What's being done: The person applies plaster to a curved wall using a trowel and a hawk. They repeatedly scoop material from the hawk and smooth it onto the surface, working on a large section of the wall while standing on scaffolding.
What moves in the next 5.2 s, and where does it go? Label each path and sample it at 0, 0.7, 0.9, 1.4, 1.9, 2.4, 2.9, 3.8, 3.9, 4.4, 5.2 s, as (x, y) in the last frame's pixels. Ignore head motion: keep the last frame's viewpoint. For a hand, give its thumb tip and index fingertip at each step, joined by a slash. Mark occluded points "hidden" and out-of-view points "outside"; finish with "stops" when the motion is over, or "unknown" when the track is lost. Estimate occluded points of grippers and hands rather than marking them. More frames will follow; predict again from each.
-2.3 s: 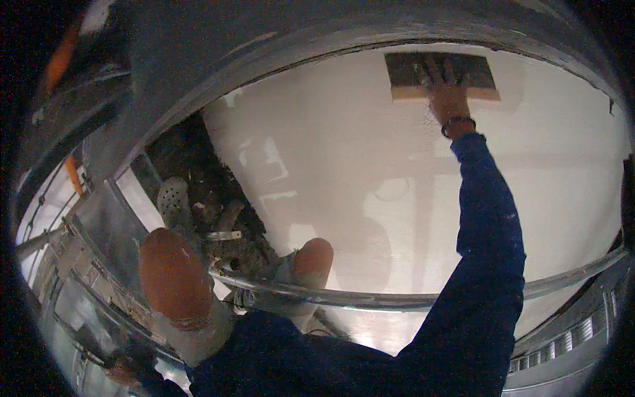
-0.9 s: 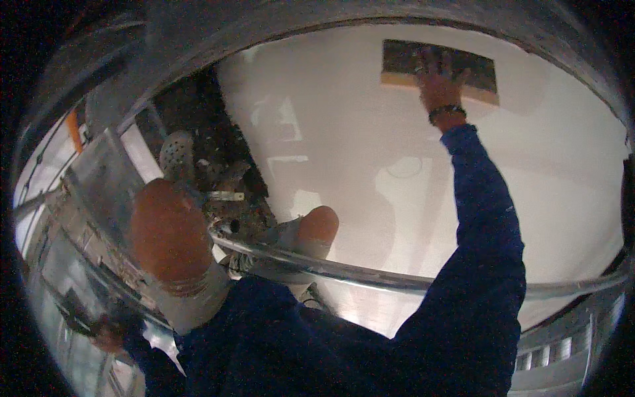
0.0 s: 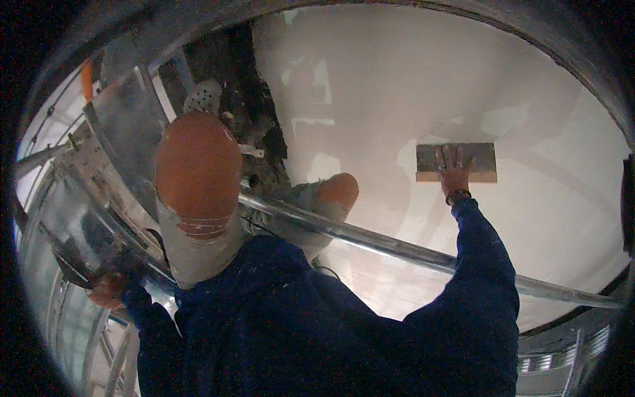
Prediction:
wide plastering blade with wooden grip: (456, 162) (490, 64) (475, 110) (433, 123) (440, 83) (389, 131) (389, 177) (343, 219) (350, 225) (324, 249) (329, 306)
triangular putty knife: (72, 270) (74, 258) (70, 262) (70, 268) (68, 262) (67, 263) (79, 290) (223, 217) (297, 226) (328, 215) (444, 203)
left hand: (98, 270)/(88, 284) (94, 259)/(87, 275) (95, 262)/(87, 276) (94, 262)/(87, 276) (96, 262)/(90, 274) (97, 257)/(91, 268) (102, 296)/(97, 306) (220, 289)/(196, 265) (293, 280)/(275, 260) (319, 261)/(304, 223) (428, 209)/(426, 199)
right hand: (445, 170)/(440, 150) (479, 73)/(472, 45) (466, 120)/(460, 95) (421, 130)/(417, 107) (429, 86)/(423, 67) (374, 142)/(367, 120) (357, 199)/(365, 190) (335, 254)/(330, 238) (335, 252)/(330, 241) (315, 254)/(310, 235) (320, 316)/(327, 310)

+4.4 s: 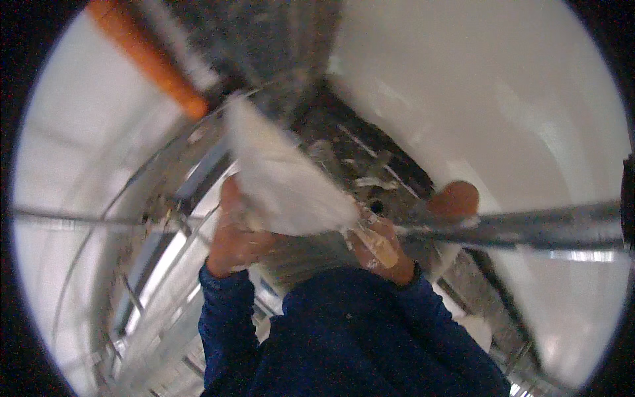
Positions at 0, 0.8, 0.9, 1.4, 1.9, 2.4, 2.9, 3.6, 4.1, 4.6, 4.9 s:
wide plastering blade with wooden grip: (371, 236) (485, 348) (471, 363) (420, 387) (404, 372) (443, 347) (417, 347) (405, 351) outside (512, 385) (497, 388)
triangular putty knife: (283, 179) (544, 105) (544, 126) (568, 185) (561, 175) (538, 177) (525, 163) (525, 178) (535, 187) (558, 286) (568, 329)
left hand: (267, 214)/(260, 187) (539, 136)/(536, 125) (534, 151)/(533, 142) (526, 209)/(531, 204) (515, 205)/(524, 202) (500, 202)/(512, 198) (489, 185)/(508, 186) (497, 198)/(509, 193) (499, 233)/(512, 233) (540, 305)/(538, 279) (551, 340)/(554, 325)
right hand: (347, 239)/(343, 220) (467, 360)/(482, 354) (459, 372)/(472, 367) (409, 388)/(421, 386) (394, 382)/(400, 375) (430, 353)/(436, 353) (409, 362)/(418, 352) (396, 365)/(402, 357) outside (492, 369)/(498, 374) (483, 347)/(496, 348)

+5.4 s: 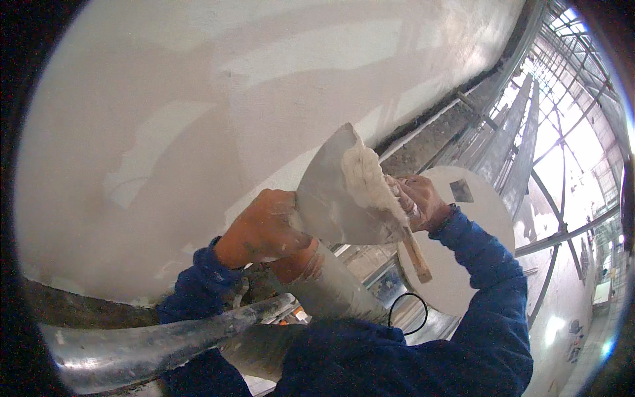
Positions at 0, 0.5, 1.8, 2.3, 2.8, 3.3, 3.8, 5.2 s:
wide plastering blade with wooden grip: (409, 238) (385, 196) (432, 181) (433, 225) (415, 196) (429, 203) (380, 165) (376, 150)
triangular putty knife: (347, 194) (322, 209) (329, 215) (334, 216) (346, 243) (299, 211) (256, 190) (290, 220)
left hand: (312, 241)/(310, 217) (289, 245)/(282, 232) (307, 260)/(300, 241) (318, 268)/(312, 240) (316, 278)/(316, 241) (297, 257)/(286, 232) (263, 226)/(245, 201) (287, 264)/(279, 252)
right hand: (388, 216)/(383, 185) (413, 220)/(391, 188) (416, 205)/(415, 194) (402, 240)/(408, 227) (420, 218)/(423, 187) (418, 219)/(425, 213) (373, 179)/(386, 152) (363, 163)/(367, 158)

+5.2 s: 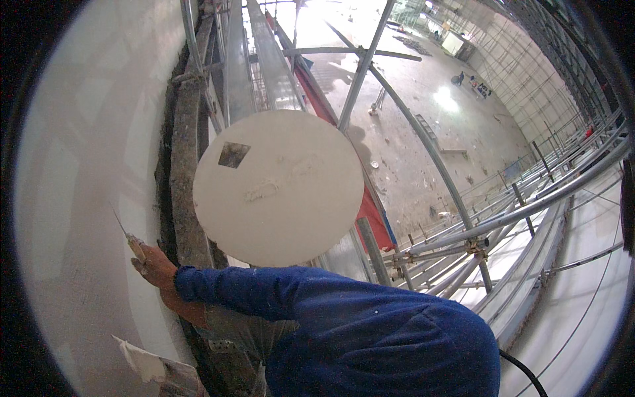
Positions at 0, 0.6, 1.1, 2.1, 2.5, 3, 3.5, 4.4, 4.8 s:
left hand: (194, 389)/(184, 388) (192, 387)/(191, 384) (195, 393)/(186, 382) (192, 390)/(178, 384) (189, 384)/(171, 373) (188, 391)/(185, 388) (191, 394)/(175, 382) stops
right hand: (135, 261)/(135, 251) (135, 260)/(138, 251) (138, 261)/(138, 246) (138, 264)/(132, 238) (135, 262)/(136, 249) (137, 263)/(134, 239) (138, 267)/(134, 239) (136, 259)/(141, 252) (135, 260)/(138, 253)

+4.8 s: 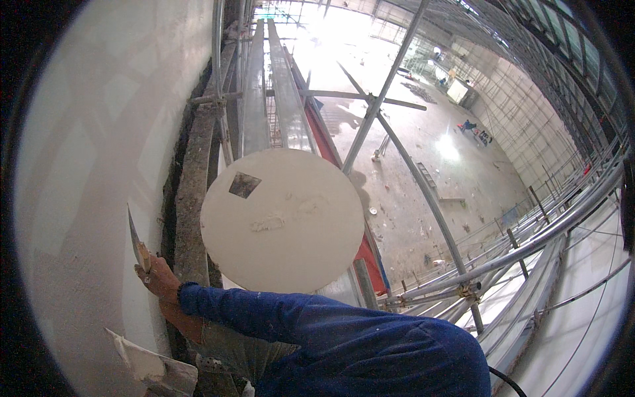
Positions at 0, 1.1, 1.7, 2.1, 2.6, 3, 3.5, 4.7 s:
triangular putty knife: (153, 366) (153, 366) (167, 369) stops
left hand: (178, 396)/(164, 387) outside/(166, 389) outside/(173, 388) outside/(179, 389) outside/(177, 390) outside/(177, 394) outside/(171, 386) outside/(178, 395)
right hand: (137, 266)/(141, 260) (139, 270)/(137, 248) (136, 265)/(142, 261) (138, 265)/(144, 259) (139, 267)/(141, 247) (139, 268)/(141, 249) (136, 266)/(142, 262) (136, 264)/(141, 260)

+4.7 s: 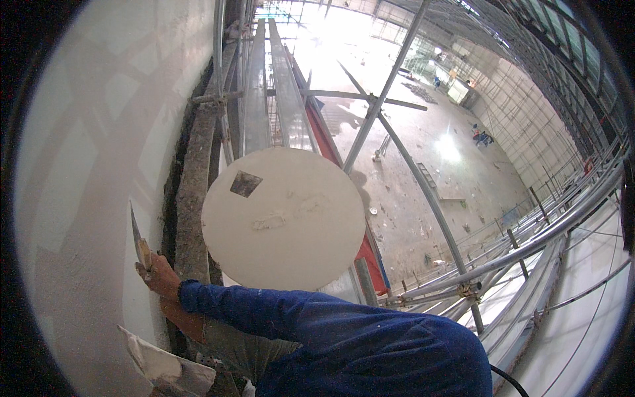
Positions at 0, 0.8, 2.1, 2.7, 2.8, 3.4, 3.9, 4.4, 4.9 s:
wide plastering blade with wooden grip: (140, 241) (138, 242) (139, 240) (137, 241) (138, 241) (139, 240) (138, 242) (134, 245) (123, 262)
triangular putty knife: (167, 365) (166, 366) (167, 364) (166, 366) (166, 366) (168, 365) (170, 367) (174, 366) (183, 368)
right hand: (138, 263)/(143, 258) (138, 267)/(141, 246) (142, 269)/(142, 240) (139, 267)/(140, 246) (140, 269)/(139, 242) (138, 263)/(144, 257) (136, 263)/(141, 259) (136, 266)/(139, 257) (135, 278)/(124, 260)

